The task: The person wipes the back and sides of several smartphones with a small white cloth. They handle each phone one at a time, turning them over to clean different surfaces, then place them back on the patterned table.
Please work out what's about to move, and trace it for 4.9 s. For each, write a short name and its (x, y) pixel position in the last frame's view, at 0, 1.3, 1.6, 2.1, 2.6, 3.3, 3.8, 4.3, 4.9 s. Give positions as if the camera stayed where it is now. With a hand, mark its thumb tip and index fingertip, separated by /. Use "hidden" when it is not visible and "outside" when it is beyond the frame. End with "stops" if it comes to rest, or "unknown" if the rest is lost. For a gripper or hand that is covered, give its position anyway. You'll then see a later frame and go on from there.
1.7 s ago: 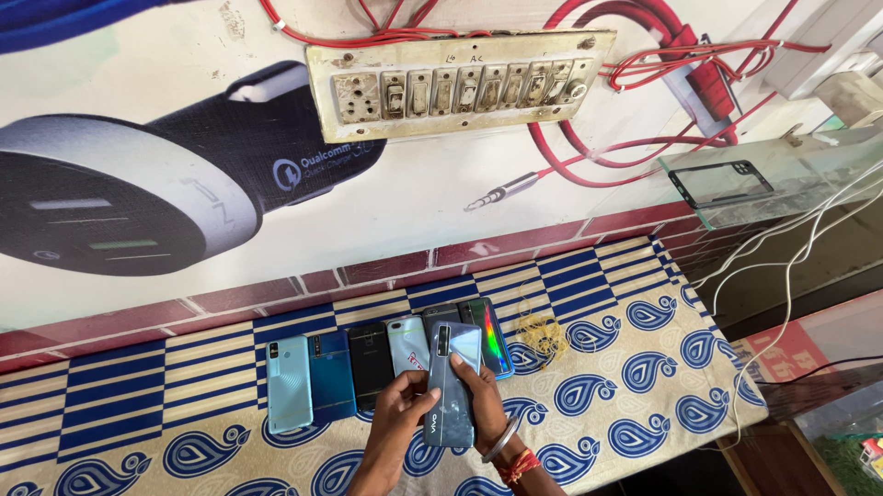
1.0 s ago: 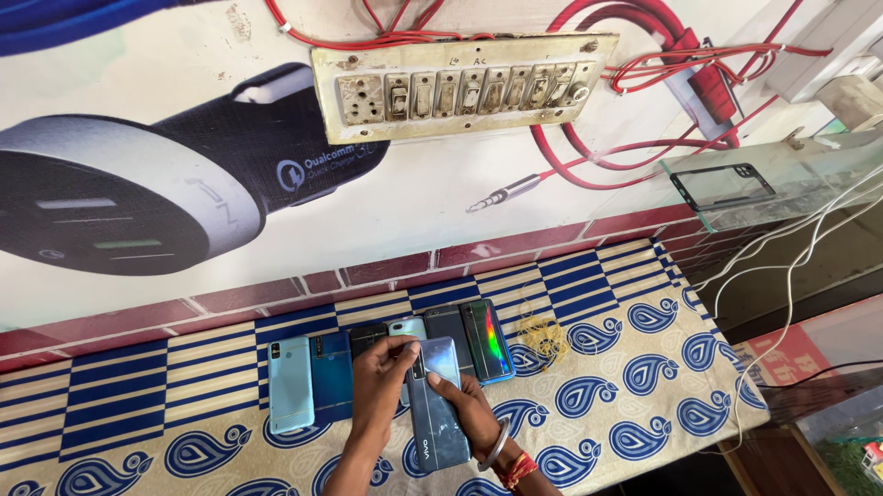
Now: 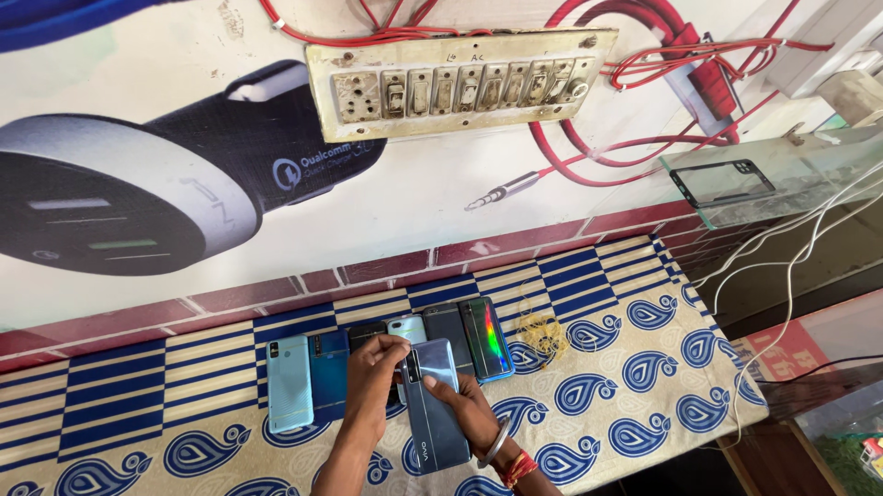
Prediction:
blue-grey Vivo smartphone: (435, 405) (439, 395) (423, 395) (426, 415) (427, 411) (431, 394) (423, 397) (421, 391) (411, 366)
left hand: (405, 346)/(410, 348) (426, 367)/(435, 382) (411, 359)/(423, 377) (428, 377)/(438, 397) (428, 374)/(434, 390) (433, 353)/(442, 366) (432, 360)/(433, 363) (432, 357)/(430, 356) (408, 328)/(409, 333)
right hand: (429, 379)/(421, 394) (437, 369)/(430, 386) (457, 352)/(447, 363) (452, 373)/(456, 361) (454, 372)/(448, 383) (461, 360)/(449, 337) (463, 348)/(449, 331) (429, 366)/(424, 340) (425, 384)/(437, 363)

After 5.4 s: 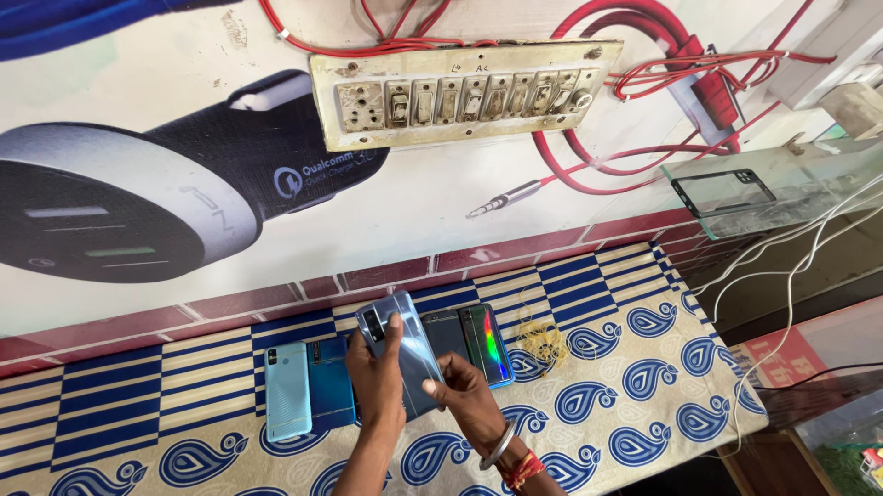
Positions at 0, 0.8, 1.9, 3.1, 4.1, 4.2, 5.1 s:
blue-grey Vivo smartphone: (404, 358) (409, 357) (399, 362) (404, 378) (401, 381) (402, 381) (411, 377)
left hand: (396, 321)/(397, 327) (407, 318)/(407, 321) (396, 327)/(395, 340) (393, 322)/(394, 319) (399, 329)/(395, 315) (398, 328)/(395, 315) (402, 377)/(397, 359)
right hand: (424, 383)/(431, 380) (436, 374)/(431, 364) (423, 419)/(416, 405) (423, 423)/(411, 410) (428, 418)/(411, 403) (422, 417)/(416, 406) (430, 413)/(420, 396)

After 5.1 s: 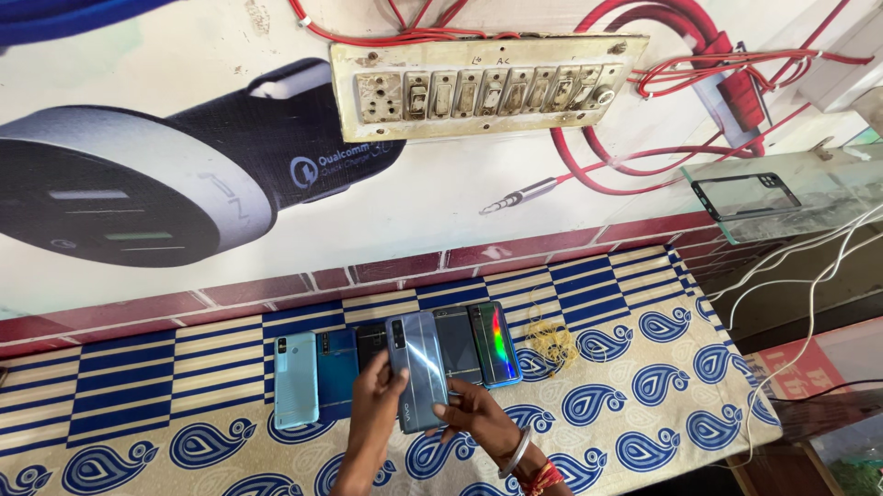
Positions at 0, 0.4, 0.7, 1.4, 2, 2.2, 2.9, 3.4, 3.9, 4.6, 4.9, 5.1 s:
blue-grey Vivo smartphone: (418, 372) (439, 392) (454, 392) (491, 346) (489, 343) (489, 344) (491, 342) (492, 342) (492, 340) (501, 338) stops
light turquoise smartphone: (295, 380) (295, 380) (295, 380) (295, 380) (295, 380) (295, 380) (295, 380) (286, 378) (295, 373) (429, 347) (469, 344) (472, 345)
left hand: (408, 371)/(404, 354) (430, 427)/(415, 396) (442, 425)/(434, 395) (486, 398)/(463, 366) (498, 394)/(469, 364) (498, 393)/(468, 363) (389, 378)/(370, 358) (303, 404)/(248, 399) (295, 397)/(273, 392) (415, 373)/(412, 361) (454, 394)/(440, 378) (454, 392)/(454, 375)
right hand: (435, 408)/(426, 392) (452, 426)/(444, 413) (471, 420)/(463, 415) (496, 372)/(497, 357) (489, 373)/(502, 345) (483, 378)/(502, 348) (473, 389)/(519, 343) (476, 388)/(512, 365) (468, 389)/(484, 378) (431, 358)/(436, 343) (451, 334)/(434, 348) (466, 334)/(437, 348)

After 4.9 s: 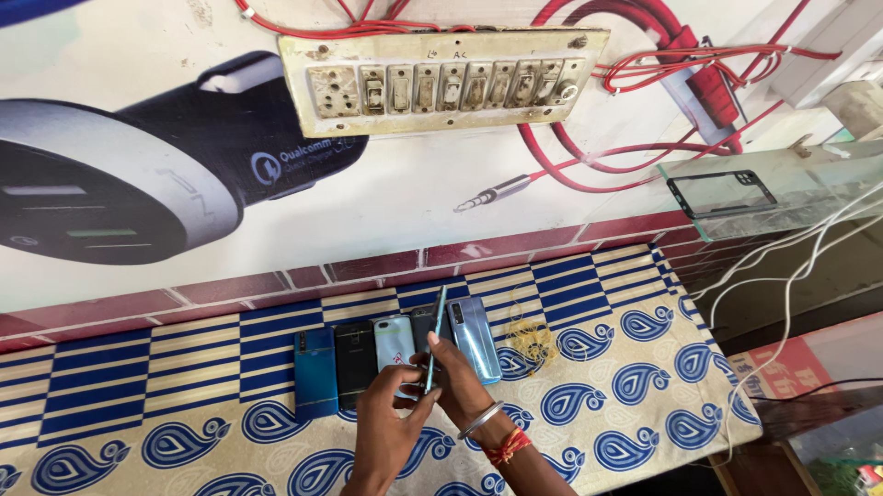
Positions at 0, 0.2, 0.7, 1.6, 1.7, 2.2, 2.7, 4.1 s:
light turquoise smartphone: (436, 342) (436, 343) (434, 345) (434, 347) (433, 349) (442, 351) (451, 354) (464, 345)
left hand: (438, 393)/(424, 378) (437, 392)/(438, 375) (437, 395)/(433, 379) (451, 395)/(440, 392) (462, 403)/(436, 397) (458, 396)/(433, 411) (459, 407)/(437, 416) (430, 414)/(421, 417)
right hand: (435, 334)/(420, 348) (451, 334)/(422, 347) (454, 334)/(417, 345) (450, 339)/(416, 356) (450, 344)/(420, 360) (448, 344)/(423, 352) (470, 336)/(434, 352) (473, 329)/(454, 342)

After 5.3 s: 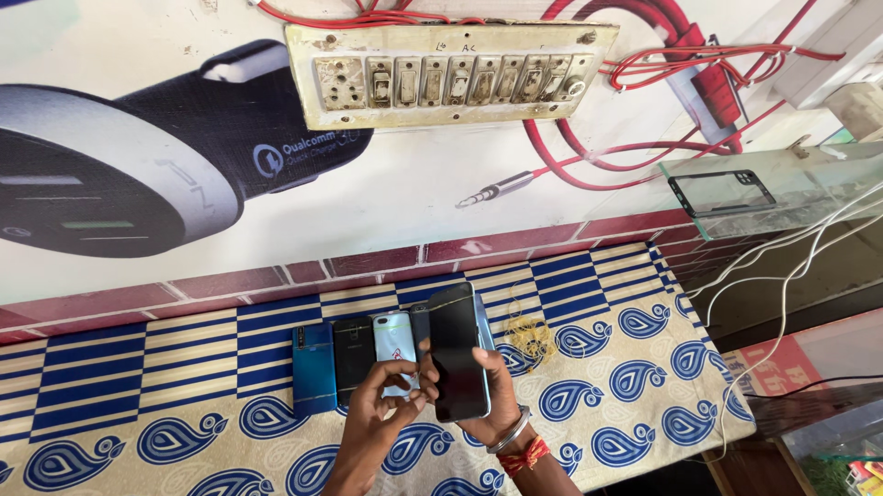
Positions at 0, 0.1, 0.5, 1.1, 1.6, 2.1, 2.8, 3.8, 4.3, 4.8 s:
light turquoise smartphone: (458, 353) (453, 354) (440, 372) (438, 379) (435, 386) (426, 392) (430, 393) (436, 390) (422, 403) (419, 406)
left hand: (421, 405)/(420, 376) (421, 392)/(418, 367) (417, 349)/(410, 326) (415, 344)/(411, 337) (418, 366)/(411, 353) (401, 343)/(411, 345) (379, 332)/(372, 358) (381, 352)/(380, 332) (400, 354)/(393, 353) (406, 357)/(395, 367)
right hand: (480, 347)/(424, 344) (470, 360)/(418, 342) (443, 369)/(413, 376) (428, 383)/(407, 393) (427, 360)/(411, 396) (417, 372)/(406, 392) (441, 358)/(401, 394) (448, 345)/(402, 366) (412, 383)/(416, 398) (410, 391)/(415, 405)

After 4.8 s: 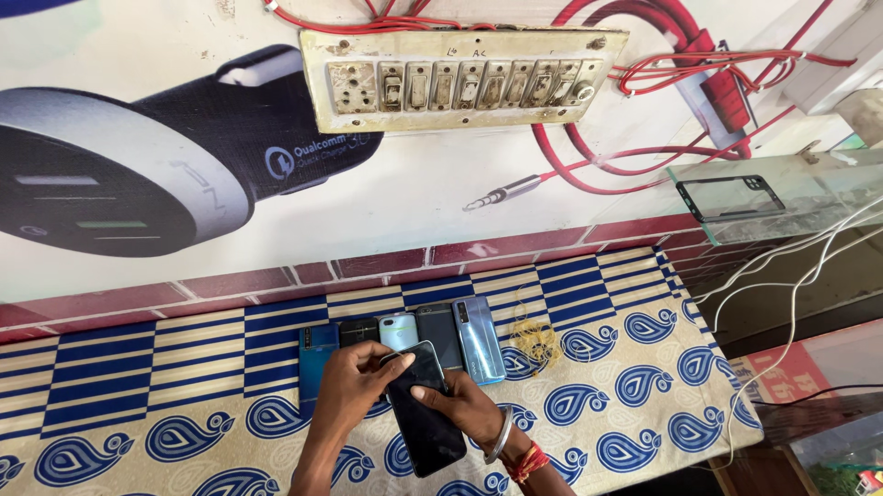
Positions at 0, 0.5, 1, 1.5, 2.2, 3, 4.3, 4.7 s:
light turquoise smartphone: (424, 408) (426, 404) (430, 395) (440, 380) (458, 362) (449, 365) (432, 382) (423, 385)
left hand: (410, 359)/(399, 368) (417, 374)/(404, 382) (427, 381)/(414, 384) (443, 413)/(426, 400) (449, 427)/(433, 420) (444, 426)/(433, 406) (427, 343)/(412, 324) (418, 327)/(400, 309)
right hand: (414, 393)/(419, 407) (418, 385)/(414, 394) (427, 372)/(420, 378) (443, 355)/(433, 362) (466, 337)/(454, 333) (457, 340)/(446, 343) (432, 356)/(422, 363) (421, 363)/(412, 366)

